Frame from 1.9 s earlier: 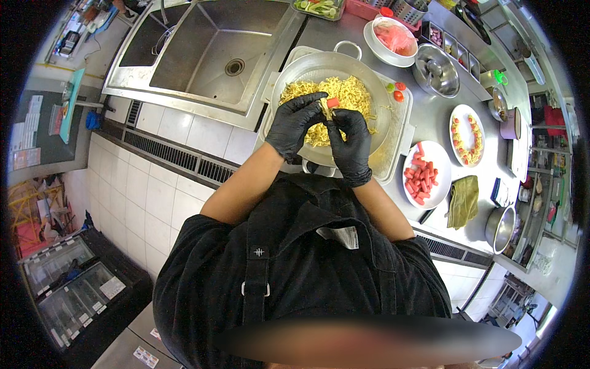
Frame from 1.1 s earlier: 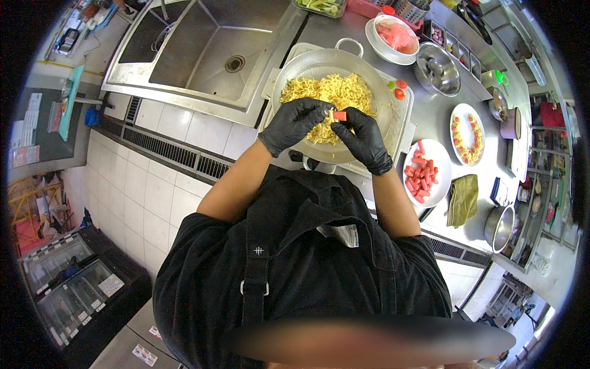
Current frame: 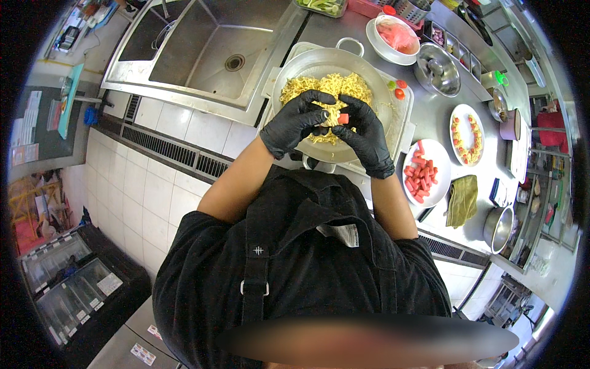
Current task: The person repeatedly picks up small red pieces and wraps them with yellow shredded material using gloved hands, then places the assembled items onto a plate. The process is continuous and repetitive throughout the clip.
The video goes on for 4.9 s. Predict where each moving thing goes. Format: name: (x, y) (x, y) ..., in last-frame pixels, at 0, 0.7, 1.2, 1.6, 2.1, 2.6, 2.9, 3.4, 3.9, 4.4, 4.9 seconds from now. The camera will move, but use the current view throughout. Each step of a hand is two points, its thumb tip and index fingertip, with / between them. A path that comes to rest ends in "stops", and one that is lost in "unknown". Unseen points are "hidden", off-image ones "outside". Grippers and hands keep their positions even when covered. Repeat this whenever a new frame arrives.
noodle-wrapped red sausage piece: (336, 118) (326, 109) (329, 131) (322, 125) (326, 110) (331, 120) (328, 136) (321, 127) (320, 111) (326, 112) (328, 129)
left hand: (325, 113)/(332, 102) (324, 116)/(327, 101) (323, 131)/(332, 121) (321, 131)/(319, 123) (322, 108)/(329, 101) (320, 117)/(332, 108) (323, 136)/(334, 129) (327, 138)/(329, 114) (325, 116)/(327, 105) (321, 109)/(325, 99) (324, 131)/(335, 115)
right hand: (335, 125)/(336, 111) (334, 125)/(332, 117) (329, 141)/(326, 128) (331, 124)/(337, 122) (332, 124)/(330, 111) (332, 134)/(336, 123) (338, 144)/(338, 132) (338, 126)/(336, 123) (331, 123)/(333, 113) (331, 123)/(335, 111) (338, 129)/(337, 122)

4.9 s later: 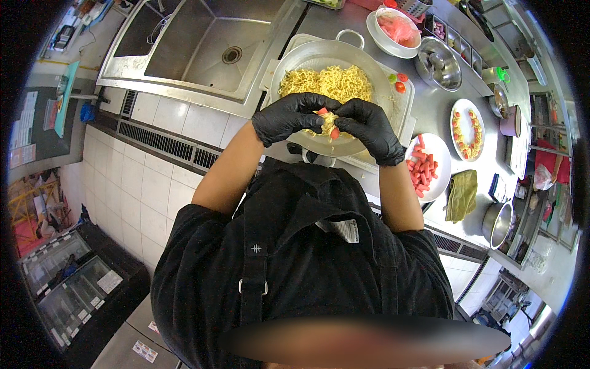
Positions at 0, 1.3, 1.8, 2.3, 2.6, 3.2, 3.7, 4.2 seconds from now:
noodle-wrapped red sausage piece: (328, 123) (329, 98) (330, 97) (330, 97) (332, 100) (333, 108) (330, 120) (344, 108)
left hand: (324, 125)/(336, 109) (315, 96)/(321, 94) (319, 96)/(323, 96) (325, 101)/(325, 92) (328, 107)/(328, 91) (327, 111)/(334, 99) (324, 133)/(328, 105) (339, 115)/(345, 101)
right hand: (339, 123)/(338, 116) (351, 105)/(345, 99) (336, 112)/(335, 94) (335, 111)/(334, 108) (334, 113)/(333, 108) (342, 112)/(343, 102) (339, 124)/(336, 115) (343, 126)/(347, 117)

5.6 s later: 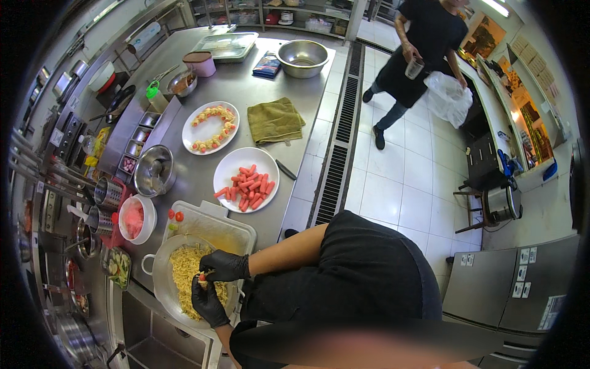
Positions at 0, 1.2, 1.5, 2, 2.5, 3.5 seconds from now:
noodle-wrapped red sausage piece: (203, 279) (205, 283) (210, 296) (213, 302) (202, 318) (196, 310)
left hand: (209, 283)/(198, 276) (212, 285)/(204, 278) (216, 295)/(206, 293) (217, 300)/(211, 301) (204, 316)/(202, 313) (207, 312)/(188, 311)
right hand: (204, 279)/(206, 273) (208, 283)/(213, 277) (214, 292)/(217, 287) (220, 296)/(221, 293) (197, 282)/(195, 286) (206, 314)/(187, 309)

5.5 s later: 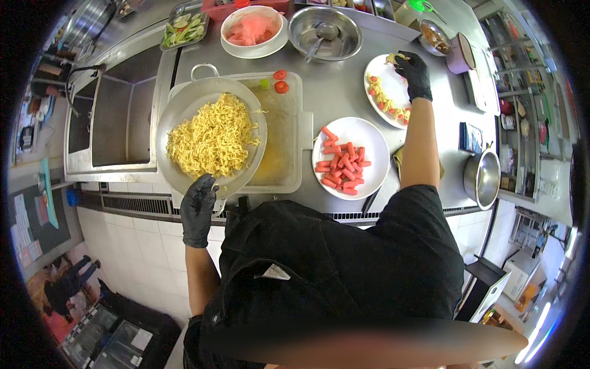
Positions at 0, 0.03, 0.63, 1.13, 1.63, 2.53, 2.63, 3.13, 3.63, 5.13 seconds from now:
noodle-wrapped red sausage piece: (395, 58) (393, 56) (267, 101) (313, 87) (390, 65) (374, 70) stops
red sausage piece: hidden hidden hidden hidden hidden hidden hidden (263, 145) (184, 181) (175, 178)
left hand: (212, 193)/(207, 177) (213, 192)/(208, 177) (255, 135)/(260, 124) (193, 154)/(187, 150) (190, 168)/(184, 156) (200, 167)/(193, 157) (197, 163)/(189, 161) (186, 166)/(179, 155) (187, 189)/(186, 171) (179, 184)/(176, 170)
right hand: (395, 62)/(396, 55) (396, 61)/(397, 52) (283, 98)/(271, 81) (327, 90)/(327, 76) (387, 66)/(392, 58) (349, 139)/(359, 137) (355, 138)/(362, 141) (266, 147)/(267, 137) (210, 139)/(210, 134) (240, 108)/(246, 101)

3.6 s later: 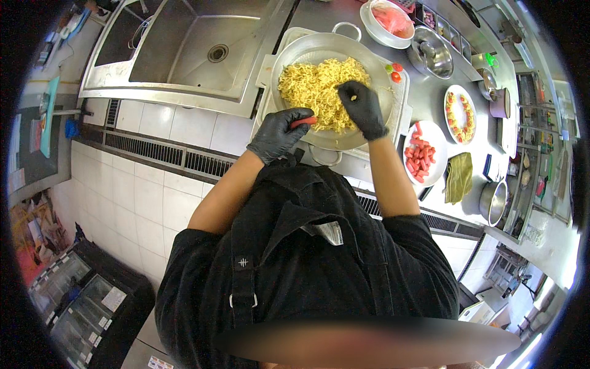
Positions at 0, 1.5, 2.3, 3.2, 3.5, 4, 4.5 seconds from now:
red sausage piece: (305, 121) (293, 114) (291, 123) (316, 56) (337, 62) (348, 26) (332, 16)
bunch of yellow noodle strands: hidden (365, 84) (404, 51) (392, 40) (384, 42) (365, 60) (372, 43)
left hand: (307, 130)/(309, 112) (297, 121)/(298, 105) (297, 130)/(294, 112) (316, 62)/(323, 51) (357, 70)/(347, 60) (368, 43)/(346, 36) (361, 40)/(342, 25)
right hand: (341, 94)/(340, 89) (366, 81)/(368, 77) (429, 29)/(425, 20) (416, 13)/(414, 2) (416, 16)/(411, 4) (376, 86)/(374, 64) (382, 55)/(370, 34)

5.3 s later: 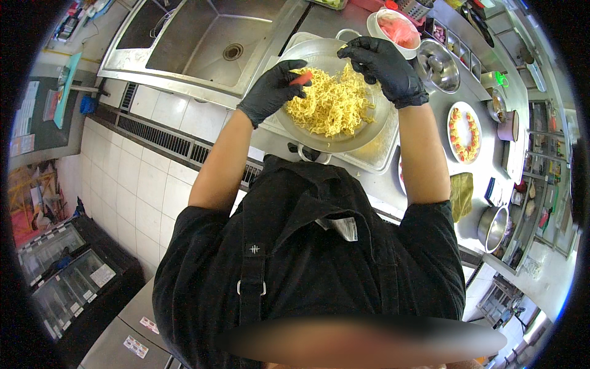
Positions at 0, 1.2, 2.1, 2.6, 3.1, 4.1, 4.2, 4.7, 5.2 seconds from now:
red sausage piece: (301, 79) (334, 105) (303, 75) (326, 72) (322, 60) (329, 85) (333, 83) (335, 98) (337, 112)
bunch of yellow noodle strands: (345, 61) (335, 93) (331, 82) (333, 80) (329, 81) (326, 94) (327, 93) (335, 112) (330, 110)
left hand: (302, 91)/(308, 70) (323, 97)/(330, 91) (308, 77)/(308, 69) (318, 80)/(321, 71) (306, 67)/(309, 58) (318, 85)/(319, 80) (317, 84)/(321, 78) (320, 115)/(323, 110) (322, 104)/(328, 96)
right hand: (350, 55)/(341, 56) (334, 82)/(327, 80) (360, 98)/(362, 96) (352, 89)/(350, 80) (348, 113)/(344, 106) (331, 113)/(333, 114) (329, 116)/(329, 117) (336, 114)/(341, 113) (335, 117)/(332, 110)

